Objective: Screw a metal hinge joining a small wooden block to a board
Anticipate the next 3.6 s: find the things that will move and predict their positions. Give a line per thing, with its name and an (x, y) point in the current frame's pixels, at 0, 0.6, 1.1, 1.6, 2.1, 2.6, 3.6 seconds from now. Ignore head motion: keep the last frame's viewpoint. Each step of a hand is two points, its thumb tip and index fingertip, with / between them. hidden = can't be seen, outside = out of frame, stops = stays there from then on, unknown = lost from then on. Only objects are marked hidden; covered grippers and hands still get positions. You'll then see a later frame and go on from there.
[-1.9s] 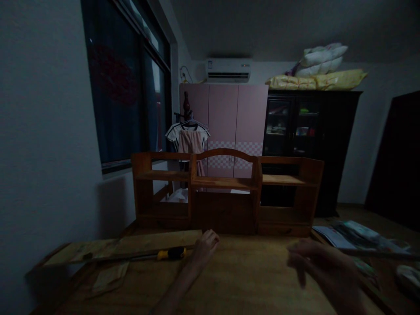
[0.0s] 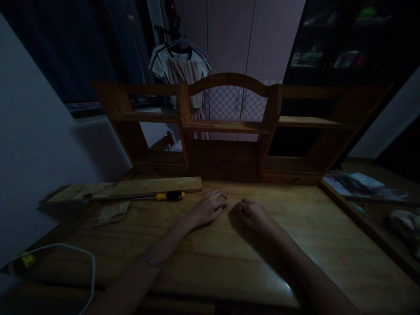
right hand: (239, 209)/(238, 215) (239, 210)/(237, 215) (237, 220)/(232, 221) stops

